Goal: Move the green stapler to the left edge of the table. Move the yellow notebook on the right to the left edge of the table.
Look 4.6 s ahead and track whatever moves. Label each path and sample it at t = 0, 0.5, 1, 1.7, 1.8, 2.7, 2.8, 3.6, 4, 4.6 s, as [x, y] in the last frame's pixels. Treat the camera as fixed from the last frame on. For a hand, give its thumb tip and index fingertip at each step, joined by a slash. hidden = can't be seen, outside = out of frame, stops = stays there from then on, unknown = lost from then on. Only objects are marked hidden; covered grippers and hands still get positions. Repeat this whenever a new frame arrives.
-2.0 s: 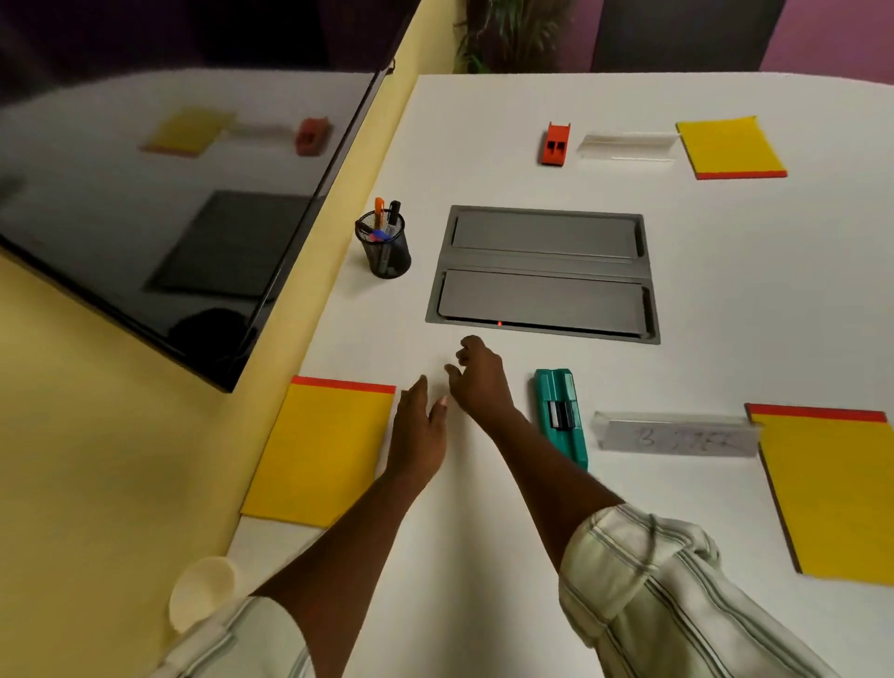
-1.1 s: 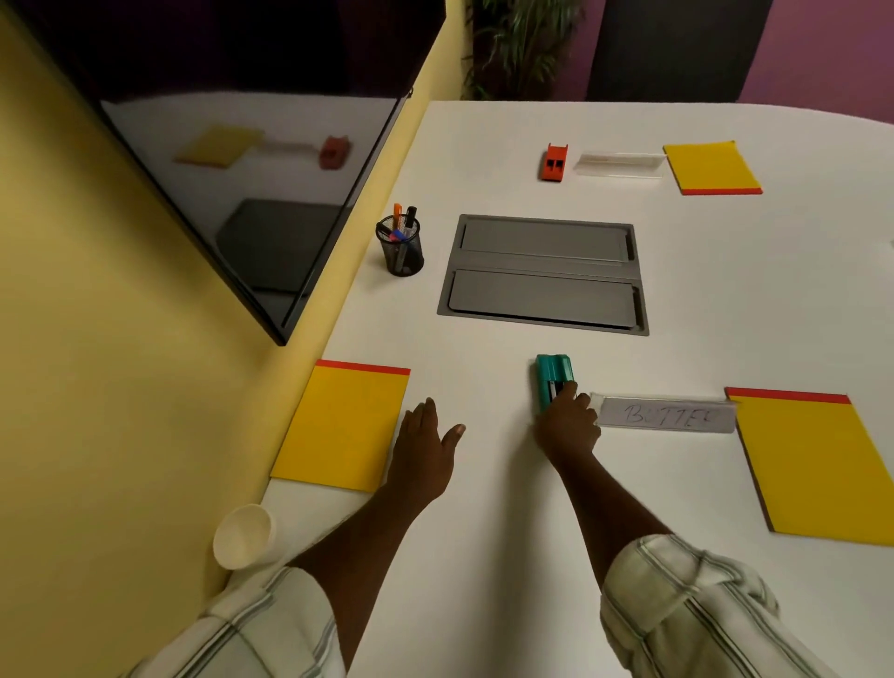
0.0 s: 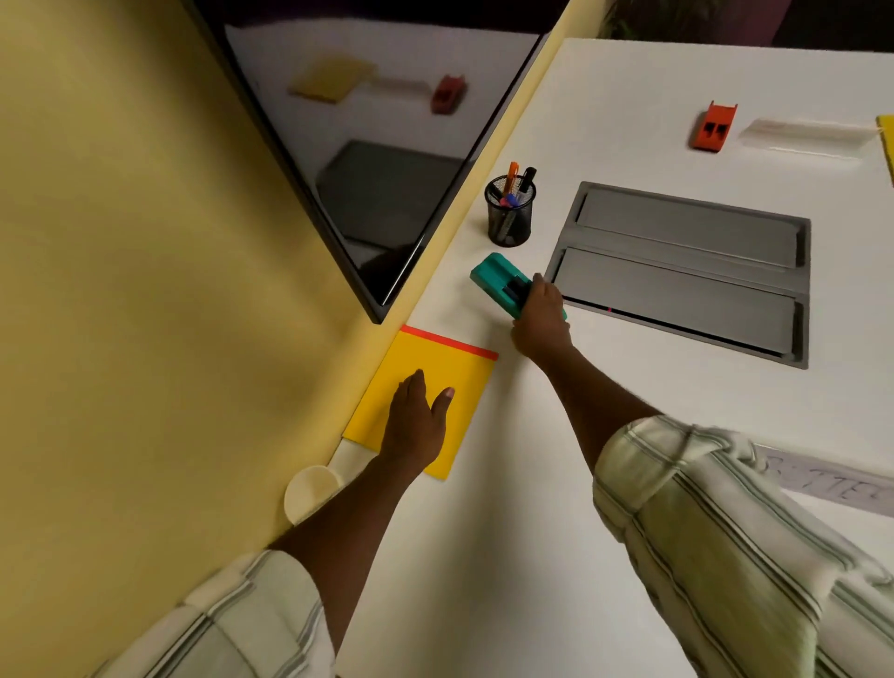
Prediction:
green stapler: [510, 287] [463, 294] [451, 302] [459, 302] stops
left hand: [448, 390]/[416, 369] [423, 371]/[396, 351] [411, 381]/[385, 360] [442, 378]/[413, 354] [461, 370]/[432, 345] [615, 568]/[589, 588] [649, 606]/[612, 638] outside outside outside
right hand: [517, 328]/[533, 283] [470, 321]/[470, 290] [462, 322]/[460, 294] [497, 333]/[503, 290] [511, 339]/[521, 300] [650, 618]/[705, 586] [704, 676]/[775, 649] outside outside outside

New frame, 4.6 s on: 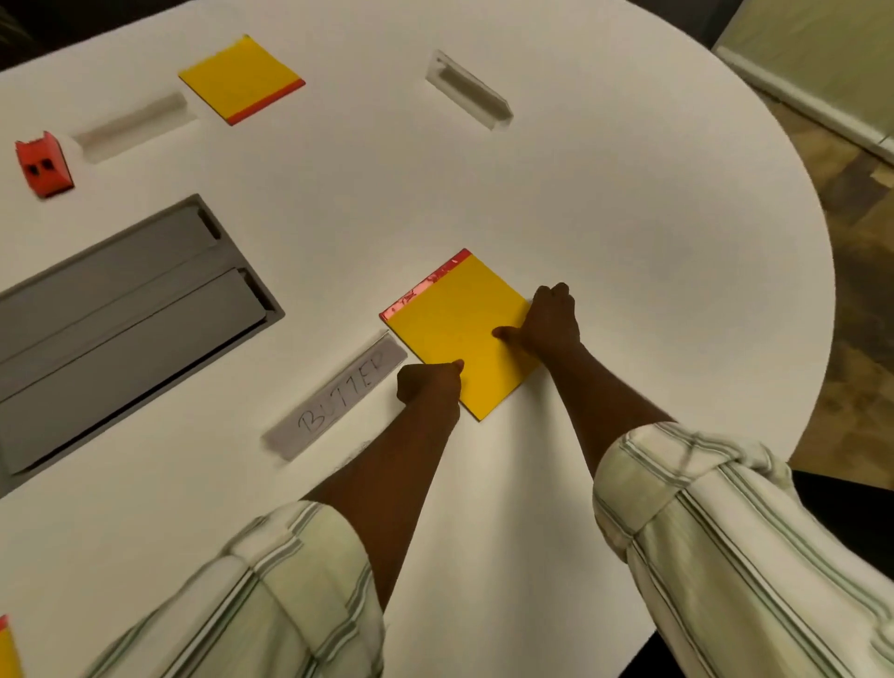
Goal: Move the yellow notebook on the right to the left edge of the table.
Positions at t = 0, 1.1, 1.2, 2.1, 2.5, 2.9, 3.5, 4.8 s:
yellow notebook with red binding: [465, 333] [479, 333] [449, 340] [64, 626] outside outside outside outside
left hand: [466, 367]/[427, 382] [434, 395]/[419, 375] [401, 412]/[389, 388] unknown
right hand: [494, 331]/[540, 302] [530, 311]/[546, 331] [507, 324]/[523, 337] [108, 624]/[142, 587] outside outside outside outside

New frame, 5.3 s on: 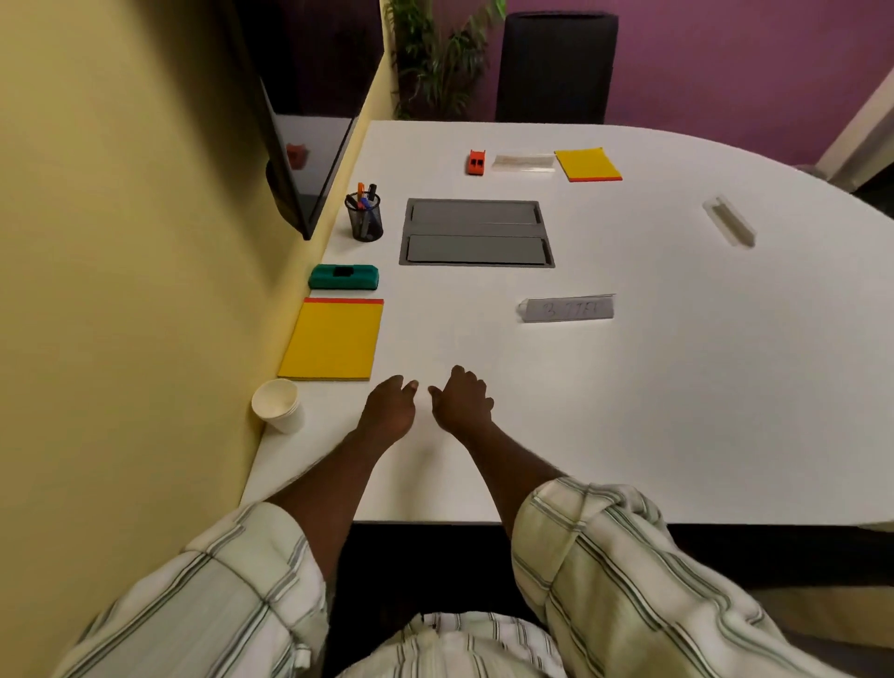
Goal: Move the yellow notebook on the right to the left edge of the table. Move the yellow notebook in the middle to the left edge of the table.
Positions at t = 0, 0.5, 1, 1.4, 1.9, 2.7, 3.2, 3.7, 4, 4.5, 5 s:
left hand: [411, 381]/[400, 384] [459, 422]/[455, 441] [814, 472]/[777, 488] outside outside outside outside outside outside outside outside
right hand: [431, 389]/[453, 381] [470, 458]/[496, 428] [799, 549]/[821, 483] outside outside outside outside outside outside outside outside

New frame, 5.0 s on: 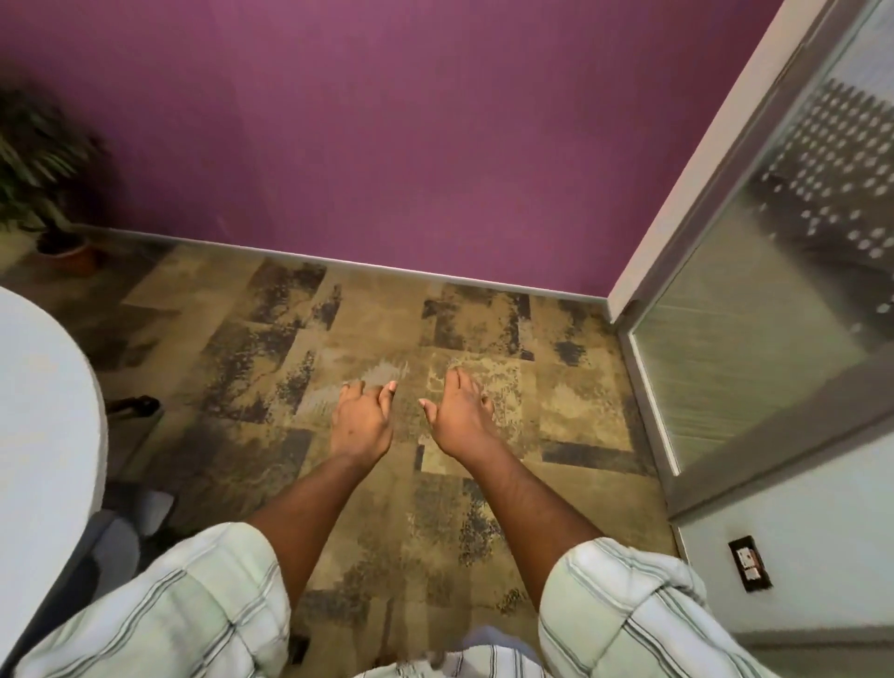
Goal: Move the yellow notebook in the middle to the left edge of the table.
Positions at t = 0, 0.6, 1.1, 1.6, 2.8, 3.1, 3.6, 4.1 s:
left hand: [383, 379]/[375, 391] [302, 252]/[293, 269] [167, 215]/[174, 245] [89, 198]/[98, 224] outside outside outside outside
right hand: [421, 388]/[445, 362] [332, 248]/[339, 228] [209, 207]/[211, 190] [122, 190]/[117, 176] outside outside outside outside

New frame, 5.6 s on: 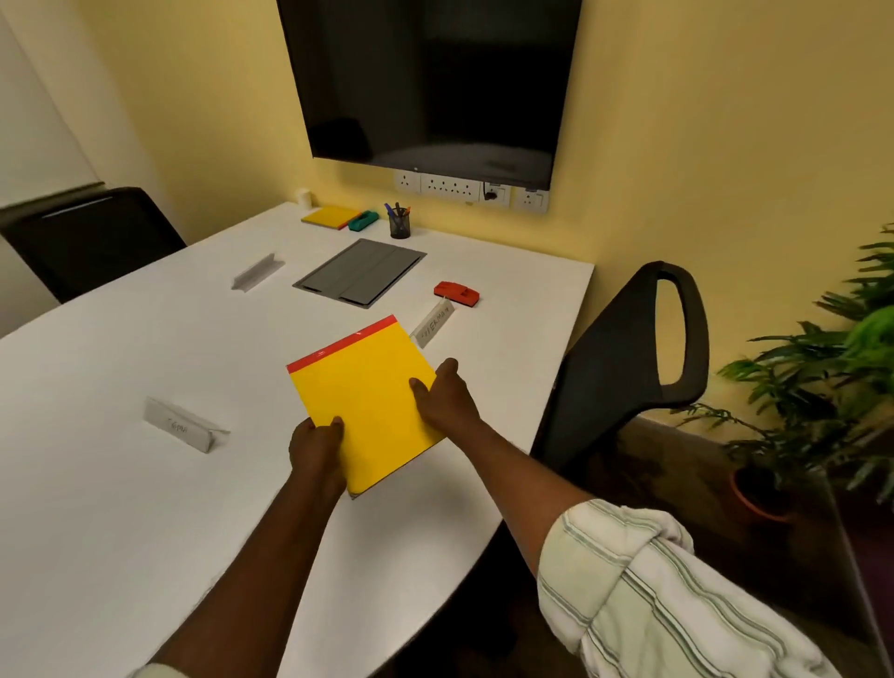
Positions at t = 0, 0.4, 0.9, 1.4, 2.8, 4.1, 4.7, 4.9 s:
yellow notebook with red binding: [369, 401] [446, 373] [736, 308] [750, 209] [567, 196] [488, 216] [486, 221] [486, 224]
left hand: [333, 417]/[324, 414] [398, 367]/[377, 358] [672, 305]/[629, 290] [682, 201]/[662, 203] [542, 208]/[526, 210] [480, 240]/[470, 242] [488, 252]/[476, 255] [488, 253]/[482, 255]
right hand: [413, 380]/[442, 366] [502, 358]/[534, 345] [782, 308]/[799, 293] [791, 197]/[811, 194] [571, 196]/[566, 193] [495, 226]/[490, 238] [491, 237]/[490, 249] [492, 239]/[491, 252]

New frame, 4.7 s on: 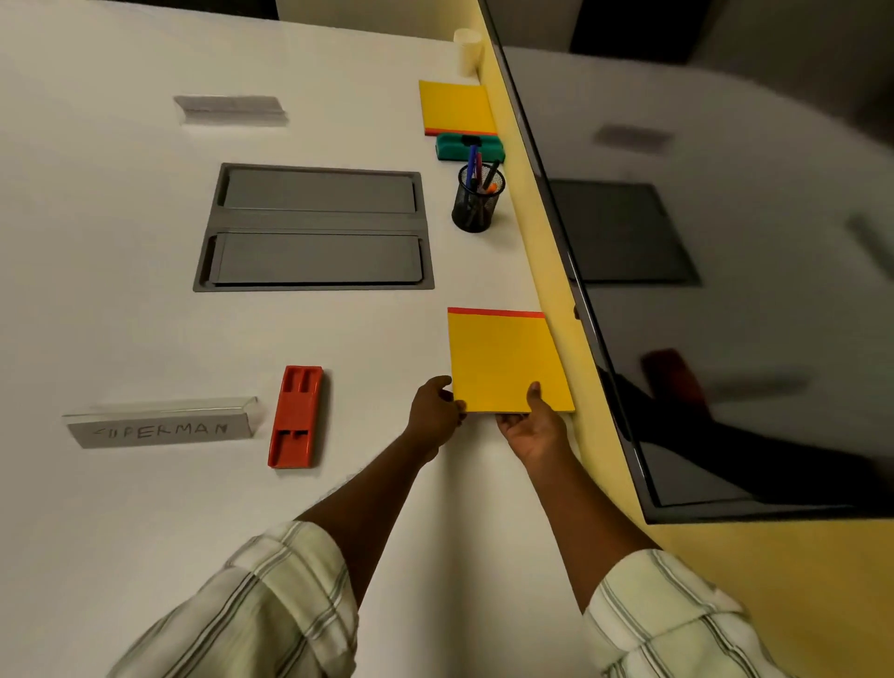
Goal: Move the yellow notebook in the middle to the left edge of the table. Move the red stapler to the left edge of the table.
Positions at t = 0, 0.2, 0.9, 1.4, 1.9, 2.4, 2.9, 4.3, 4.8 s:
red stapler: [296, 417] [296, 417] [296, 417] [296, 417] [297, 415] [358, 331] [460, 248] [500, 276] [501, 279]
left hand: [456, 408]/[448, 384] [458, 409]/[462, 396] [425, 397]/[433, 395] [289, 361]/[290, 361] [287, 357]/[270, 347] [306, 317]/[293, 315] [367, 305]/[350, 307] [368, 326]/[355, 320] [367, 382]/[343, 372]
right hand: [527, 384]/[521, 392] [532, 388]/[523, 399] [487, 410]/[517, 414] [300, 410]/[337, 386] [273, 420]/[326, 380] [333, 335]/[382, 307] [446, 269]/[466, 233] [476, 289]/[483, 245] [424, 344]/[442, 308]

